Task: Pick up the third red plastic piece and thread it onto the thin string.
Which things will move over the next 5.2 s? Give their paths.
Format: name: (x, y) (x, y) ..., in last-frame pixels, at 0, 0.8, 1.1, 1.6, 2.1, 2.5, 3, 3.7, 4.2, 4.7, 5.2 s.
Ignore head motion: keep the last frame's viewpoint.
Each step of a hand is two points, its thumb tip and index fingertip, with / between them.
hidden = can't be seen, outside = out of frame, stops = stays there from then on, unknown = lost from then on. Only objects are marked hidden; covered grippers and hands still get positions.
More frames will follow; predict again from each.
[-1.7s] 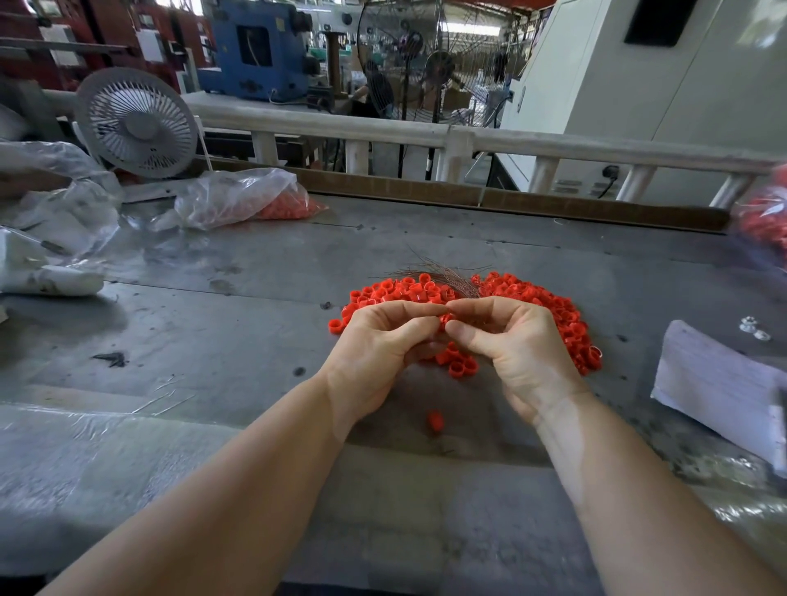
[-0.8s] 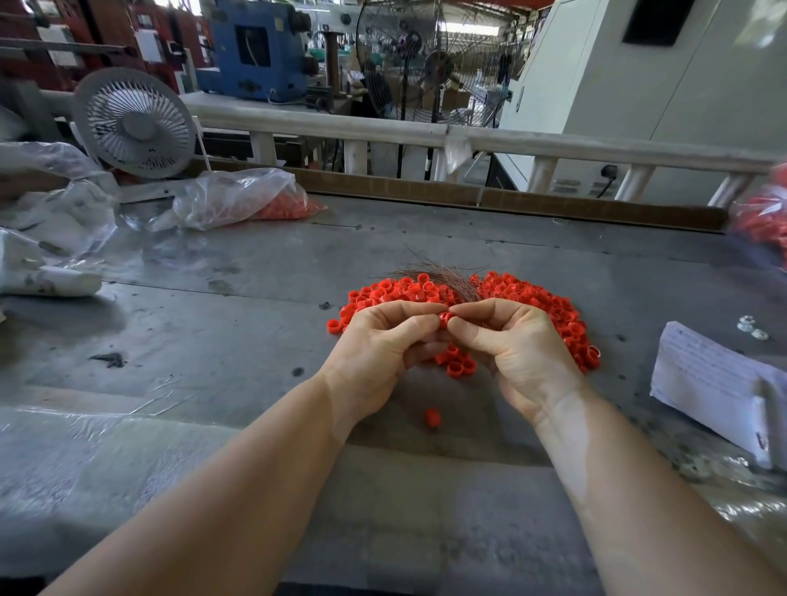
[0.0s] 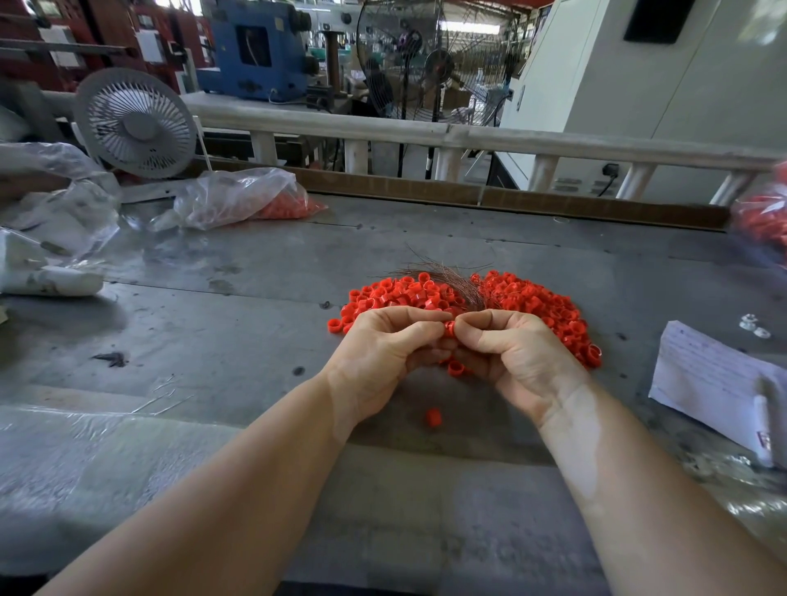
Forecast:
red plastic cup-shaped piece: (448, 328) (446, 314) (442, 310) stops
small red plastic insert: (453, 327) (461, 309) (463, 308) (469, 302) (474, 295) (475, 296) (476, 297) (479, 298) (483, 295) (477, 289) (475, 295)
left hand: (441, 326)/(454, 323) (434, 318)/(450, 311) (434, 312)/(448, 304) (432, 312)/(447, 299) stops
right hand: (453, 331)/(450, 326) (464, 312)/(461, 300) (467, 313)/(461, 300) (468, 305)/(463, 296) (473, 299)/(466, 289) (474, 299)/(467, 288) (473, 301)/(469, 289) (472, 302)/(468, 290) (474, 301)/(467, 277) (471, 299)/(462, 281) (473, 297)/(471, 284)

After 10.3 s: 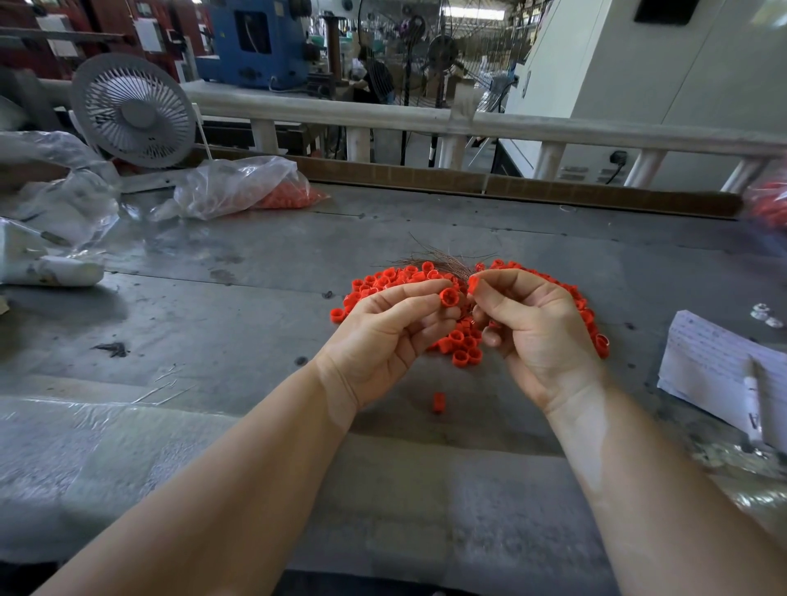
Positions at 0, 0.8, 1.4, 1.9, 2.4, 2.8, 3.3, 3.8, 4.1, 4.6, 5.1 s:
small red plastic insert: (472, 284) (471, 292) (473, 295) (474, 296) (471, 287) (476, 287) (477, 289) (473, 288) (465, 294) (462, 299) (457, 301)
right hand: (473, 287)/(471, 284) (469, 293)/(467, 291) (468, 300)/(463, 295) (468, 300)/(463, 295) (467, 287)/(469, 286) (472, 287)/(472, 283) (473, 289)/(474, 280) (470, 289)/(465, 281) (464, 291)/(467, 284) (461, 292)/(462, 293) (455, 296)/(460, 295)

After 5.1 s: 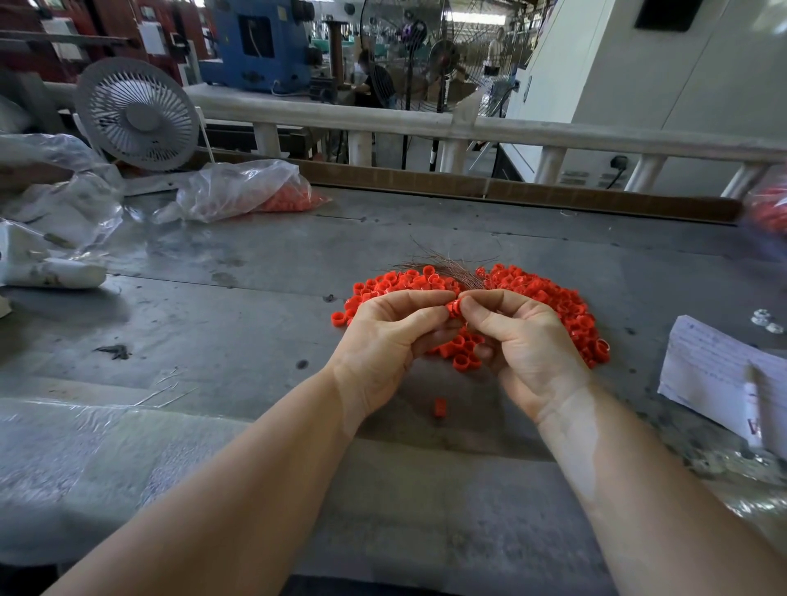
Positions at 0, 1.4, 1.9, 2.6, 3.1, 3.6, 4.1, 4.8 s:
red plastic cup-shaped piece: (451, 308) (453, 314) (453, 316) (457, 321) (449, 309) (449, 302) (454, 303) (439, 293)
small red plastic insert: (457, 306) (459, 313) (458, 315) (462, 320) (454, 306) (476, 298) stops
left hand: (445, 311)/(457, 299) (445, 314)/(460, 304) (445, 314)/(460, 305) (449, 318)/(464, 310) (440, 310)/(455, 298) (436, 305)/(452, 295) (446, 310)/(462, 296) (429, 297)/(445, 287)
right hand: (455, 300)/(461, 299) (456, 311)/(463, 310) (457, 317)/(459, 315) (459, 320)/(460, 318) (448, 301)/(449, 299) (482, 291)/(478, 293) (455, 300)/(456, 307) (470, 302)/(476, 286)

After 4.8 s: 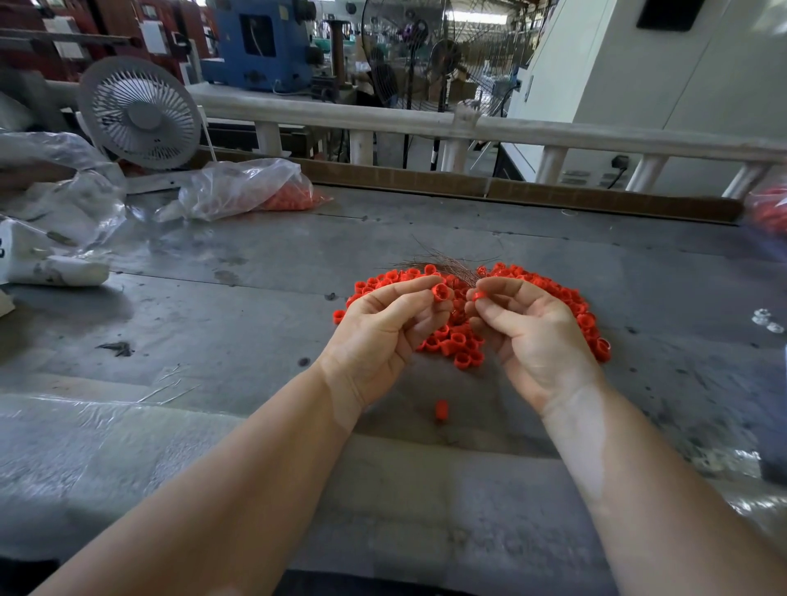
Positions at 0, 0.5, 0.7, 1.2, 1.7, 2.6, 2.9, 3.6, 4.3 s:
red plastic cup-shaped piece: (440, 291) (448, 297) (449, 298) (449, 306) (452, 312) stops
small red plastic insert: (478, 296) (475, 293) (471, 295) (458, 305) (458, 311) stops
left hand: (431, 295)/(447, 285) (437, 301)/(456, 292) (438, 302)/(457, 293) (442, 308)/(454, 297) stops
right hand: (472, 300)/(477, 284) (475, 301)/(471, 280) (467, 301)/(469, 282) (455, 300)/(457, 295) (453, 306)/(457, 303) stops

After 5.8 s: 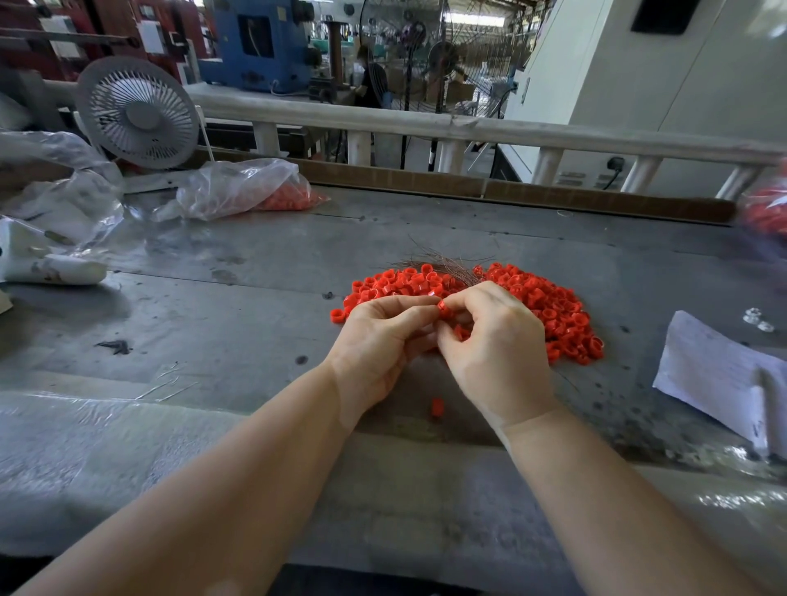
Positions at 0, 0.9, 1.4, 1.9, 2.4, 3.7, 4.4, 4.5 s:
right hand: (443, 317)/(444, 309) (444, 313)/(446, 308) (447, 317)/(446, 310) (443, 313)/(444, 309) (447, 313)/(446, 308) (450, 305)/(445, 307) (449, 300)/(444, 302) (449, 298)/(447, 299)

